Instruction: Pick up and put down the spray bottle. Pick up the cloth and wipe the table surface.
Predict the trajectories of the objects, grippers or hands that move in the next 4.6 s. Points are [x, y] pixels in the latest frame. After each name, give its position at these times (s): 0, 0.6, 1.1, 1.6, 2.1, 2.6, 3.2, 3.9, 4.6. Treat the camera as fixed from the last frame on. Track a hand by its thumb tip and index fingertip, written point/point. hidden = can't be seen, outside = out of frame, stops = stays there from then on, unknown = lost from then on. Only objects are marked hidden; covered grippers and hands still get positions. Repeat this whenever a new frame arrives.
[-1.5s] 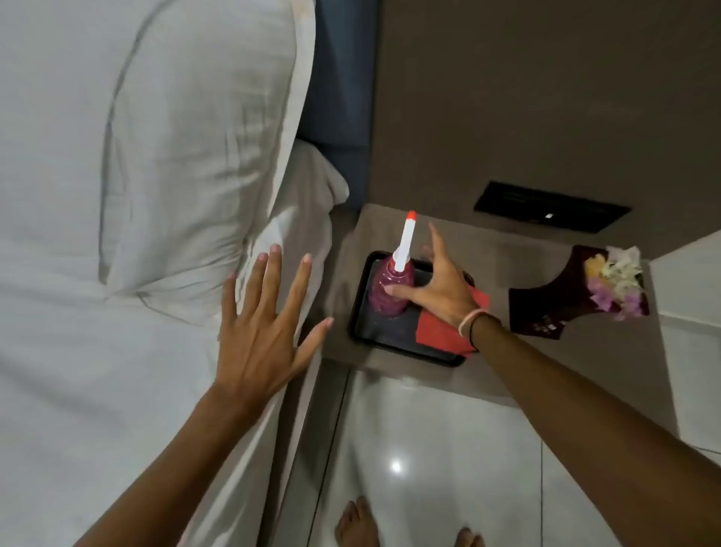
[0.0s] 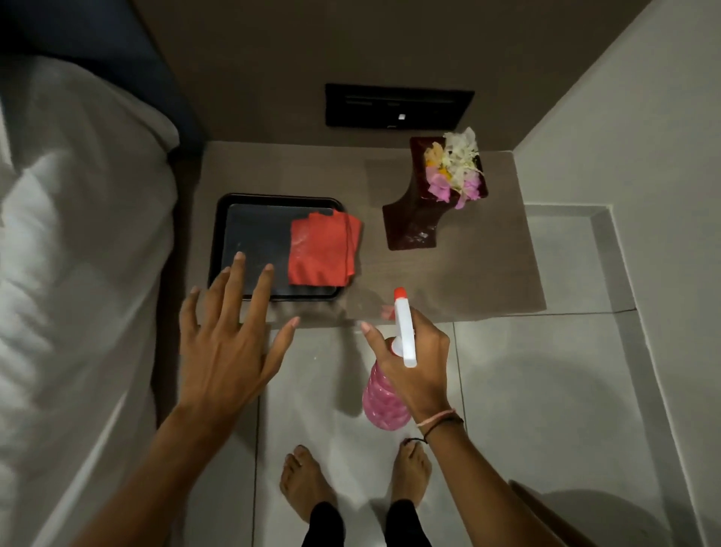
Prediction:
pink spray bottle: [390, 383] [221, 234] [243, 224] stops
red cloth: [323, 249] [323, 249] [323, 249] [323, 249] [329, 251] [427, 322] [460, 322] [478, 253] [422, 243]
dark red vase with flowers: [429, 197] [429, 197] [429, 197] [429, 197] [429, 197] [429, 197] [429, 197] [428, 186] [429, 179]
left hand: [290, 322]/[260, 273] [173, 323]/[138, 285] [204, 324]/[175, 287] [308, 286]/[302, 269] [305, 299]/[311, 272] [454, 225]/[446, 170] [459, 205]/[474, 160] [460, 152]/[473, 122] [460, 142]/[471, 115]
right hand: [364, 323]/[385, 321] [195, 177]/[213, 175] [235, 246]/[271, 190] [326, 241]/[366, 236] [333, 257]/[342, 256] [419, 341]/[421, 315] [455, 337]/[453, 311] [452, 266]/[485, 242] [418, 253]/[409, 236]

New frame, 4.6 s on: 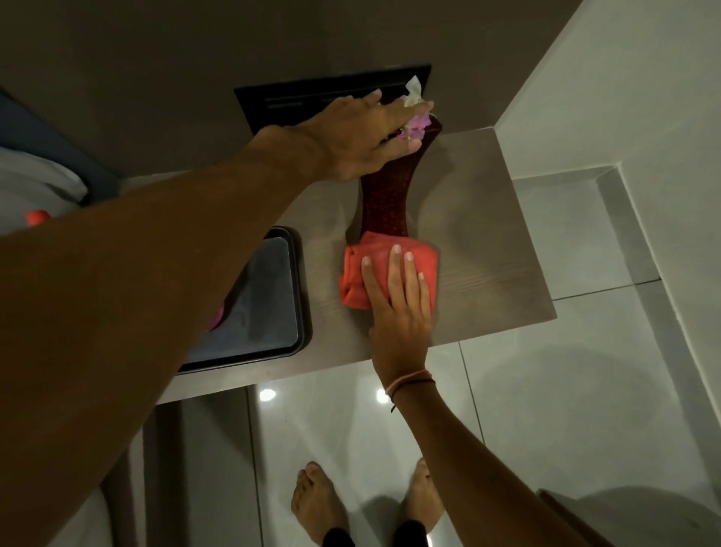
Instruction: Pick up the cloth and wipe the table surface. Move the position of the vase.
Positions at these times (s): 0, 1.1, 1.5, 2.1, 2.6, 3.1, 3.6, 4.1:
red cloth: [389, 274] [389, 295] [384, 365] [375, 340] [401, 332] [403, 367] [277, 304] [263, 310]
dark red vase with flowers: [389, 187] [390, 207] [410, 271] [409, 239] [409, 218] [417, 240] [389, 248] [389, 248]
left hand: [413, 143]/[424, 101] [418, 165]/[430, 116] [420, 216]/[416, 189] [426, 186]/[432, 148] [422, 176]/[442, 139] [441, 253]/[468, 207] [266, 311]/[262, 300] [327, 330]/[323, 276]
right hand: [385, 289]/[375, 263] [376, 329]/[376, 286] [396, 388]/[391, 344] [388, 349]/[374, 315] [406, 333]/[410, 300] [419, 363]/[412, 334] [299, 296]/[299, 278] [424, 313]/[435, 283]

